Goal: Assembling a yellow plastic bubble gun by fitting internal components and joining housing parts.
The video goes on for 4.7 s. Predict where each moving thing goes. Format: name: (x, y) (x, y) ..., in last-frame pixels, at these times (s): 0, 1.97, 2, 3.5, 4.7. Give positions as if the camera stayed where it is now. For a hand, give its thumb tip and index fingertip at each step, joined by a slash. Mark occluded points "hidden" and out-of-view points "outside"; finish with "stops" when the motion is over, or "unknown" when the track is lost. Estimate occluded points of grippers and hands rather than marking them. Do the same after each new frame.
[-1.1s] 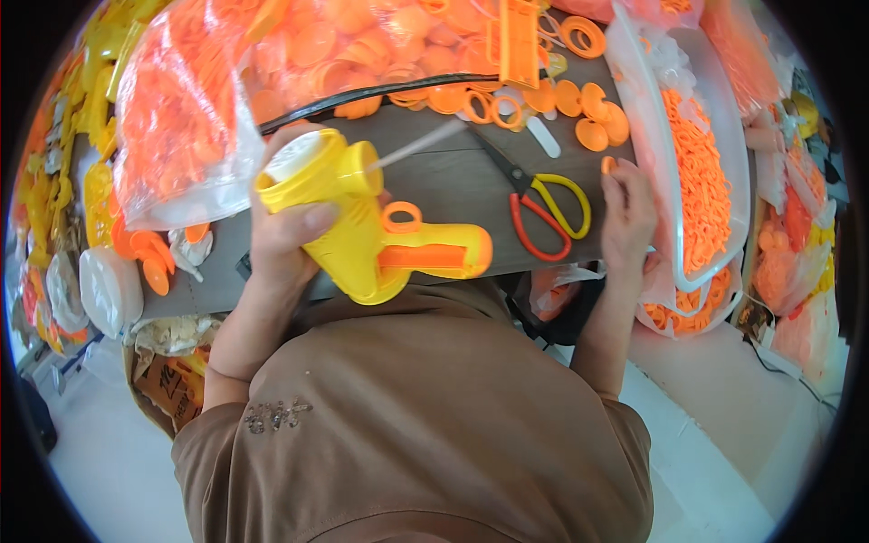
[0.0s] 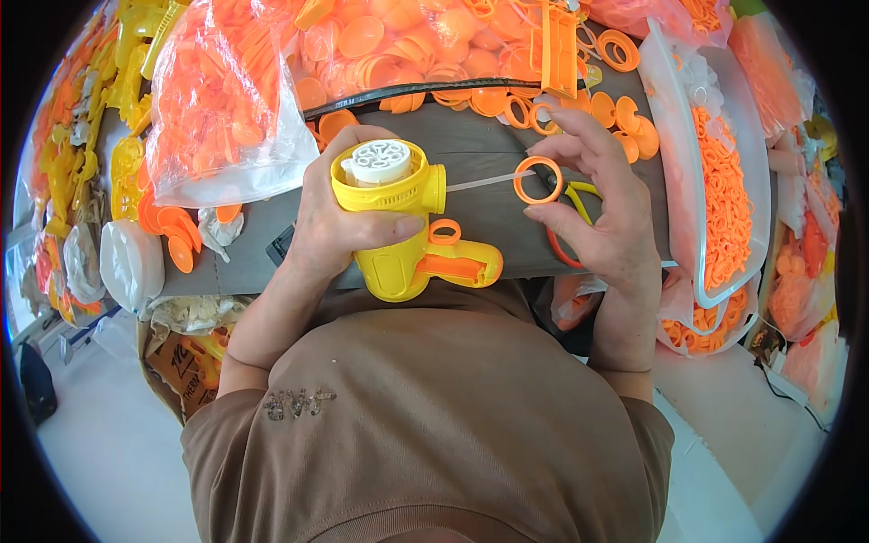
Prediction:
yellow bubble gun body: (394, 233) (429, 248) (430, 245) (442, 228) (441, 264)
small orange collar ring: (538, 181) (468, 225) (470, 224) (509, 218) (494, 266)
large orange nozzle ring: (618, 50) (618, 50) (618, 50) (465, 158) (461, 215)
left hand: (411, 223)/(399, 150) (438, 282)/(438, 186) (436, 276)/(438, 186) (474, 259)/(472, 117) (478, 286)/(469, 175)
right hand: (535, 212)/(548, 116) (617, 153)/(618, 140) (632, 148)/(634, 134) (523, 192)/(466, 112) (474, 250)/(444, 182)

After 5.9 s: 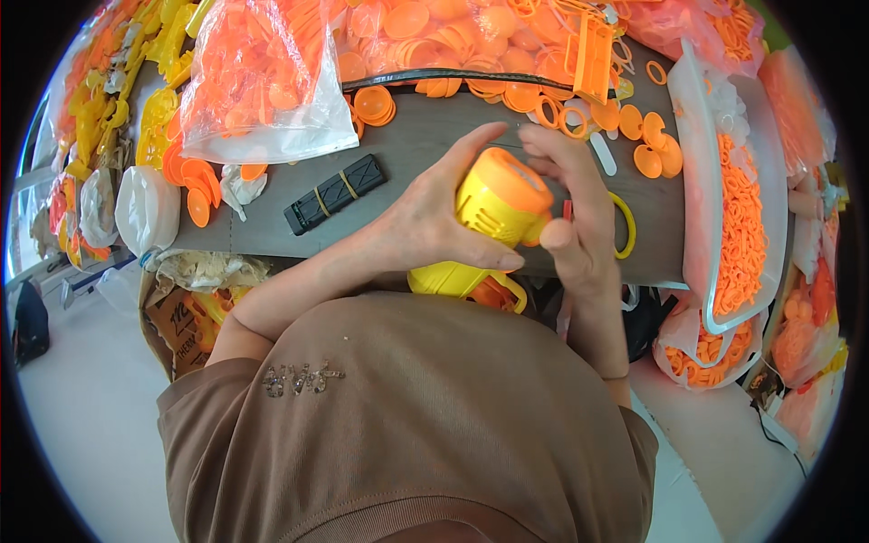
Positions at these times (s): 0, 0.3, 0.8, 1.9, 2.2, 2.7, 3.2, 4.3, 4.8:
yellow bubble gun body: (482, 231) (506, 188) (473, 211) (467, 201) (472, 200) (418, 207) (426, 210) (452, 203) (490, 162)
small orange collar ring: (538, 231) (574, 223) (513, 264) (515, 243) (520, 241) (481, 247) (491, 240) (494, 235) (534, 207)
large orange nozzle ring: (515, 179) (592, 156) (569, 206) (547, 186) (556, 187) (489, 190) (497, 177) (497, 175) (561, 151)
orange top trim piece: hidden hidden hidden hidden hidden (383, 143) (409, 161) (431, 165) (487, 121)
left hand: (512, 257)/(500, 132) (475, 240)/(473, 134) (435, 220)/(423, 163) (264, 116)/(256, 96) (266, 121)/(260, 113) (351, 172)/(367, 156) (415, 186)/(419, 156) (447, 252)/(423, 140) (192, 199)/(185, 207)
right hand: (516, 218)/(519, 153) (593, 163)/(565, 115) (584, 213)/(556, 162) (558, 193)/(543, 150) (564, 194)/(549, 151) (479, 220)/(494, 139) (489, 203)/(498, 137) (522, 168)/(504, 137) (598, 155)/(563, 122)

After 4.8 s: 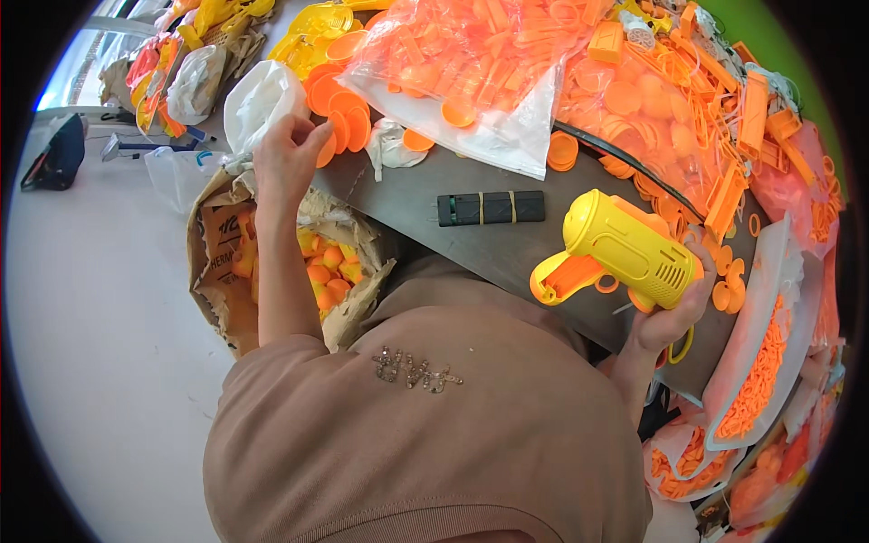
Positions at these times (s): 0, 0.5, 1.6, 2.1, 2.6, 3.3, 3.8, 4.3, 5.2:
yellow bubble gun body: (625, 248) (613, 247) (578, 308) (596, 305) (615, 254) (615, 234) (590, 225) (596, 228) (621, 242)
small orange collar ring: (641, 300) (632, 298) hidden hidden (622, 299) (628, 282) hidden hidden (629, 289)
large orange nozzle ring: (693, 276) (687, 272) (636, 350) (649, 313) (657, 281) (664, 266) (667, 266) (669, 267) (661, 273)
orange top trim piece: (638, 214) (625, 210) (576, 284) (605, 276) (622, 222) (620, 202) (618, 202) (614, 206) (621, 208)
orange domed end cap: (322, 147) (308, 145) (506, 274) (532, 265) (548, 237) (563, 210) (565, 214) (566, 212) (569, 206)
orange oval trim ring: hidden hidden hidden hidden hidden (718, 225) (600, 229) (601, 234) (604, 235)
left hand: (323, 128)/(307, 131) (291, 145)/(284, 152) (563, 194)/(603, 236) (618, 188)/(632, 234) (584, 264)/(604, 213) (589, 247)/(595, 189) (593, 251)/(604, 193) (596, 227)/(604, 194) (579, 226)/(591, 184)
right hand: (705, 285)/(689, 245) (693, 278)/(678, 241) (610, 362)/(646, 309) (655, 348)/(663, 309) (722, 204)/(722, 201) (692, 196)/(694, 185) (616, 230)/(617, 226) (613, 239)/(613, 232) (688, 282)/(696, 282)

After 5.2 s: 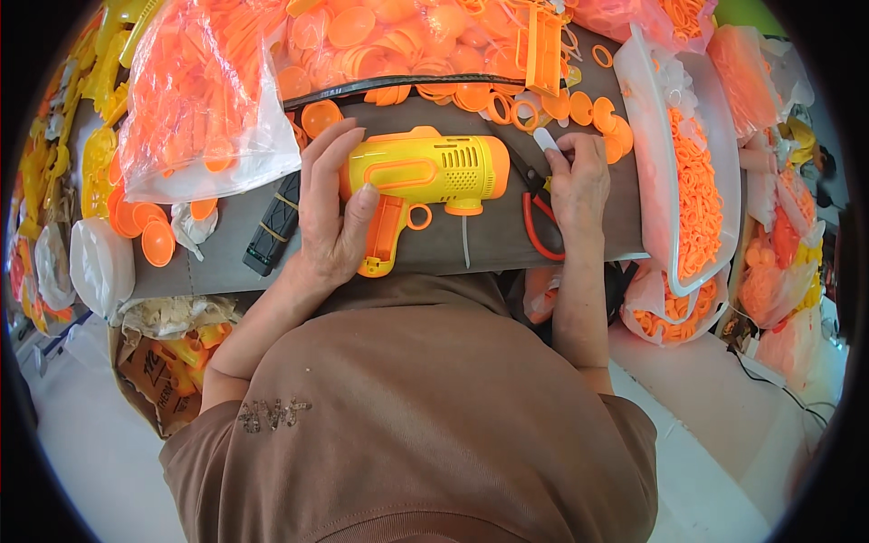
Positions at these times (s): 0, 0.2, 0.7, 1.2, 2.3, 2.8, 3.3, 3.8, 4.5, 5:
yellow bubble gun body: (421, 170) (423, 172) (423, 172) (411, 174) (402, 169) (415, 170) (448, 173) (435, 173) (419, 178) (419, 179)
large orange nozzle ring: (498, 167) (498, 164) (498, 164) (495, 148) hidden (500, 162) (346, 196) hidden hidden hidden
orange top trim piece: (405, 134) (404, 134) (403, 134) (401, 135) (403, 135) (407, 133) (426, 138) stops
orange domed end cap: (345, 174) (347, 186) hidden hidden hidden hidden (504, 163) (493, 167) hidden hidden
oval Bubble label plate: (547, 144) (548, 149) (464, 200) (477, 159) (406, 175) (402, 171) hidden hidden hidden hidden
left hand: (371, 184)/(357, 135) (375, 198)/(358, 144) (440, 192)/(445, 162) (375, 203)/(378, 173) (366, 209)/(392, 178) (367, 197)/(374, 168) (275, 161)/(290, 128) (397, 219)/(414, 171) (396, 217)/(403, 168) (398, 223)/(422, 183)
right hand: (554, 151)/(563, 146) (554, 161)/(562, 156) (468, 206)/(471, 209) (497, 176)/(501, 154) (438, 192)/(435, 153) (459, 199)/(478, 143) (356, 233)/(331, 199) (539, 65)/(550, 52) (481, 154)/(475, 145) (466, 183)/(458, 182)

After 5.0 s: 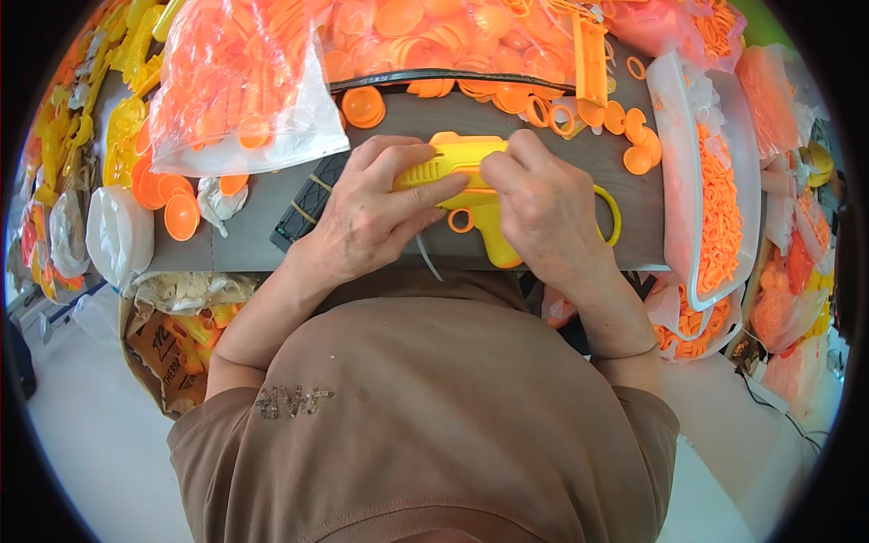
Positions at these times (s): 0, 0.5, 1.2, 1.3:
left hand: (432, 214)/(460, 176) (426, 213)/(447, 161) stops
right hand: (502, 179)/(495, 177) (587, 147)/(584, 127) (593, 163)/(596, 143) (593, 163)/(597, 143)

